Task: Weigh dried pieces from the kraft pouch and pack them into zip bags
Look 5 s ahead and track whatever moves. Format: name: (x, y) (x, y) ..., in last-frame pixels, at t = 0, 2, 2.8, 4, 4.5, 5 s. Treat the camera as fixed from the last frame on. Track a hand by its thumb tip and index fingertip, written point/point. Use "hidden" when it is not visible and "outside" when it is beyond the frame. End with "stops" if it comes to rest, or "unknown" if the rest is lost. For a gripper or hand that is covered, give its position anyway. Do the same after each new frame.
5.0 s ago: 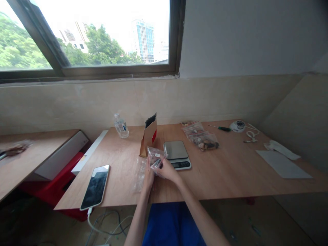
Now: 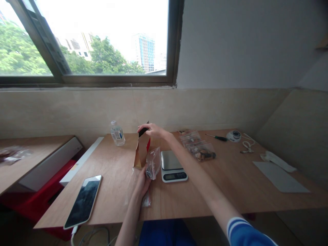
bunch of dark dried pieces: hidden (159, 172) (163, 170) (162, 167) (167, 175) (156, 129)
right hand: (149, 133)/(138, 133) (154, 178)/(156, 164) (158, 171)/(163, 162) (159, 167)/(160, 164) (166, 173)/(163, 170) (154, 132)/(151, 118)

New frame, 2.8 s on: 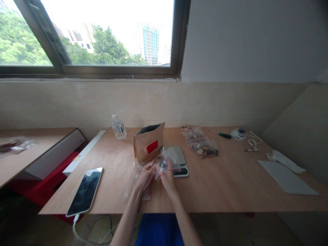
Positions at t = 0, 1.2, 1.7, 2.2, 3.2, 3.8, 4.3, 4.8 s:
clear zip bag: (165, 163) (160, 161) (158, 166) (160, 164) (154, 167) (170, 166) (158, 173) (139, 183)
bunch of dark dried pieces: (163, 165) (163, 162) (167, 170) (157, 123) hidden hidden hidden hidden
left hand: (157, 166)/(158, 163) (147, 160)/(149, 162) (149, 160)/(154, 160) (151, 162)/(155, 159) (151, 162)/(154, 159) (158, 165)/(156, 165) (155, 164)/(153, 165) (135, 172)/(128, 167)
right hand: (158, 166)/(163, 157) (159, 162)/(160, 159) (166, 168)/(163, 165) (155, 126)/(152, 111) (166, 136)/(163, 134) (181, 156)/(177, 157) (163, 162)/(160, 165) (196, 153)/(200, 148)

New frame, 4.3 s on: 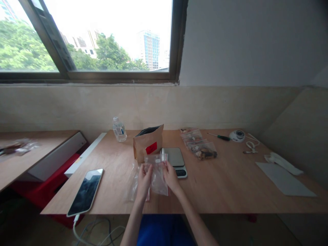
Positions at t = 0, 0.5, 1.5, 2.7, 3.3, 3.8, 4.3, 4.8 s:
clear zip bag: (157, 174) (137, 183) stops
clear zip bag: (204, 151) (205, 150) (174, 170) (161, 172) (171, 160) (158, 168) (155, 166) (154, 165)
left hand: (154, 166)/(152, 167) (134, 173)/(128, 169) (163, 166)/(167, 170) (164, 168)/(162, 178) (155, 162)/(161, 167) (149, 161)/(155, 158) stops
right hand: (162, 163)/(159, 166) (195, 155)/(199, 150) (182, 174)/(181, 167) (164, 176)/(164, 182) (185, 153)/(184, 157) (166, 159)/(165, 159) unknown

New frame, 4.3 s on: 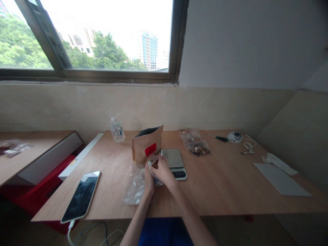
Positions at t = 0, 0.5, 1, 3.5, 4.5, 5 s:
clear zip bag: (154, 167) (154, 167) (154, 169) (155, 171) stops
bunch of brown dried slices: hidden (156, 165) (162, 150) hidden hidden hidden

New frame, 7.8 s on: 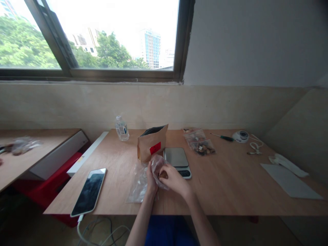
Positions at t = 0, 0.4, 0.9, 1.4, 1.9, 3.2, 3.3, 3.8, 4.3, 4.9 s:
clear zip bag: (159, 171) (159, 171) (157, 171) (163, 166) (177, 169) (146, 185) stops
clear zip bag: (203, 147) (203, 147) (203, 147) (203, 147) (203, 147) (204, 147) (204, 147) (210, 158) (196, 189) (175, 176)
dark brown dried slice: (163, 175) (155, 121) hidden hidden hidden hidden hidden hidden hidden hidden
right hand: (162, 177)/(159, 177) (157, 126)/(155, 124) (150, 134)/(147, 136) (159, 166)/(170, 155) (184, 155)/(179, 155) (198, 153)/(198, 150) (198, 153)/(198, 151) (216, 158)/(219, 158) (204, 172)/(204, 173) (179, 179)/(176, 178)

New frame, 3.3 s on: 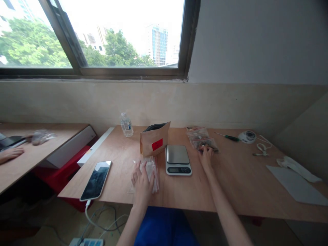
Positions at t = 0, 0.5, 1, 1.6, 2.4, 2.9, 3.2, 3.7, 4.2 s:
clear zip bag: (206, 145) (209, 156) (192, 182) (172, 168) (164, 166) (179, 157) (168, 155) (159, 154) (158, 155)
left hand: (150, 170)/(144, 161) (155, 173)/(153, 164) (181, 182)/(181, 183) (175, 174)/(176, 178) (173, 171)/(172, 180) (167, 169)/(172, 174) (164, 164)/(165, 157) (160, 163)/(160, 157) (160, 163)/(162, 160)
right hand: (200, 151)/(200, 149) (217, 156)/(220, 156) (203, 169)/(204, 170) (178, 174)/(175, 172) (176, 174)/(170, 175) (195, 154)/(190, 154) (181, 151)/(178, 150) (162, 157)/(161, 148) (159, 155)/(158, 151)

